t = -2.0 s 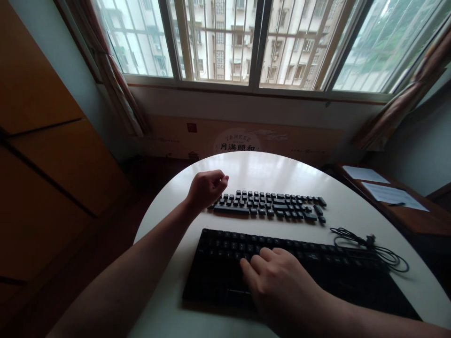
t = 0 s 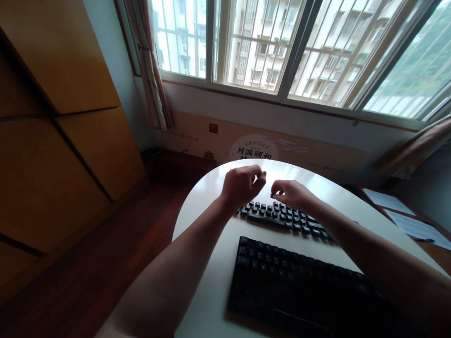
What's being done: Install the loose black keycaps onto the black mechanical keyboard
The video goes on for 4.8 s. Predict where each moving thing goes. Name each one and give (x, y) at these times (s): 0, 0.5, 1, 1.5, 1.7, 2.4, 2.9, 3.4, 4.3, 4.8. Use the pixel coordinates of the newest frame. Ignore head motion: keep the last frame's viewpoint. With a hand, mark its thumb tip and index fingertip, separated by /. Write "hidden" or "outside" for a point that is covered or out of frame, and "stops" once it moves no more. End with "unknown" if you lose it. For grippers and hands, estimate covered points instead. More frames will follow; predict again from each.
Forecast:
black keycap: (273, 196) (312, 259) (309, 275) (303, 275) hidden hidden hidden hidden hidden hidden
black keycap: (276, 205) (276, 205) (276, 205) (276, 205) (276, 205) (276, 205) (276, 205) (276, 205) (273, 202) (275, 196)
left hand: (263, 173)/(256, 185) (287, 200)/(276, 207) (289, 213)/(276, 217) (287, 207)/(274, 213) (288, 208)/(274, 213) (292, 205)/(279, 212) (302, 233)/(292, 236) (306, 266)/(295, 253) (307, 280)/(290, 253) (308, 282)/(291, 253)
right hand: (275, 197)/(272, 196) (321, 266)/(317, 267) (314, 276)/(318, 286) (310, 281)/(319, 296) (313, 285)/(303, 287) (317, 282)/(300, 280) (321, 284)/(303, 281) (333, 262)/(319, 265) (271, 200)/(272, 199) (272, 196)/(274, 196)

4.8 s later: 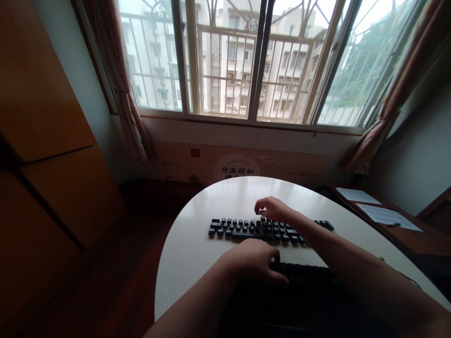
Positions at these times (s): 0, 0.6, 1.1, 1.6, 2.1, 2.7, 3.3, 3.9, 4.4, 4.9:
black keycap: (257, 212) (301, 264) (295, 278) (291, 278) hidden hidden hidden hidden hidden hidden
left hand: (290, 291)/(277, 266) (274, 282)/(270, 264) (282, 274)/(271, 264) (291, 280)/(282, 265) (296, 280)/(284, 268) (294, 280)/(283, 268) (297, 285)/(284, 263) (294, 260)/(282, 264) (296, 287)/(281, 265) (296, 287)/(280, 269)
right hand: (255, 213)/(257, 213) (308, 267)/(304, 270) (304, 284)/(298, 283) (304, 283)/(301, 287) (303, 281)/(295, 281) (300, 283)/(288, 277) (310, 264)/(296, 257) (302, 247)/(293, 247) (287, 223)/(282, 223) (266, 217)/(264, 212)

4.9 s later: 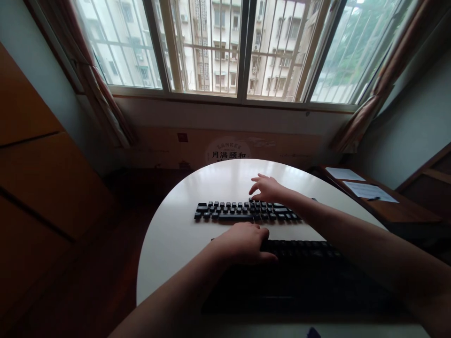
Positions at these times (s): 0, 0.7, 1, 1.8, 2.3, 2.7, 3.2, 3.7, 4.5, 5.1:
black keycap: (251, 200) (249, 195) (280, 215) (284, 256) stops
left hand: (278, 263)/(264, 247) (277, 263)/(265, 248) (276, 262)/(264, 249) (261, 267)/(268, 240) (253, 265)/(265, 241) (250, 265)/(263, 240) (242, 262)/(254, 236) (236, 262)/(249, 235) (274, 265)/(269, 245) (272, 263)/(268, 245)
right hand: (253, 199)/(251, 194) (251, 196)/(249, 195) (282, 218)/(276, 215) (291, 263)/(282, 262) (291, 263)/(281, 263) (291, 262)/(282, 263) (291, 261)/(281, 261) (290, 261)/(281, 261) (291, 262)/(281, 263) (290, 262)/(284, 268)

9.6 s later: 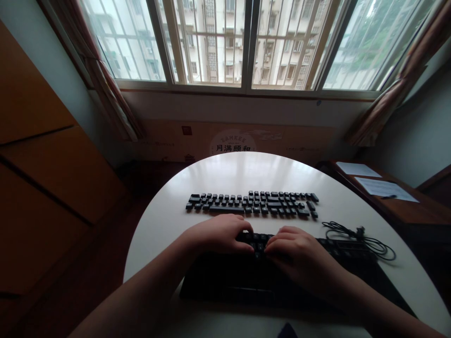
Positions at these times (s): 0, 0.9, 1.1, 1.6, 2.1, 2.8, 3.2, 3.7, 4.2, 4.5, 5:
right hand: (273, 253)/(267, 259) (270, 257)/(264, 263) (264, 256)/(269, 268) (267, 258)/(266, 266) (269, 257)/(273, 268) (269, 258)/(274, 271) (269, 262)/(266, 269) (276, 279)/(263, 265) (279, 267)/(267, 266) (276, 262)/(272, 265) (281, 257)/(269, 262)

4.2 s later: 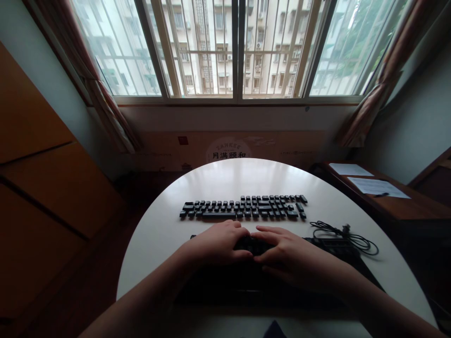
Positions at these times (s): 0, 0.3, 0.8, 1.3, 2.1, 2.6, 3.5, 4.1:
black keycap: (242, 198) (242, 198) (242, 198) (242, 198) (242, 198) (239, 197) (267, 248) (263, 255)
left hand: (250, 258)/(249, 242) (248, 256)/(249, 242) (242, 254)/(241, 242) (255, 266)/(258, 238) (259, 263)/(263, 238) (259, 265)/(264, 237) (258, 265)/(263, 235) (254, 268)/(261, 235)
right hand: (268, 268)/(255, 268) (264, 263)/(260, 266) (268, 258)/(257, 264) (265, 238)/(256, 245) (243, 197)/(242, 196) (237, 199)/(240, 198) (276, 253)/(267, 251) (271, 258)/(268, 262)

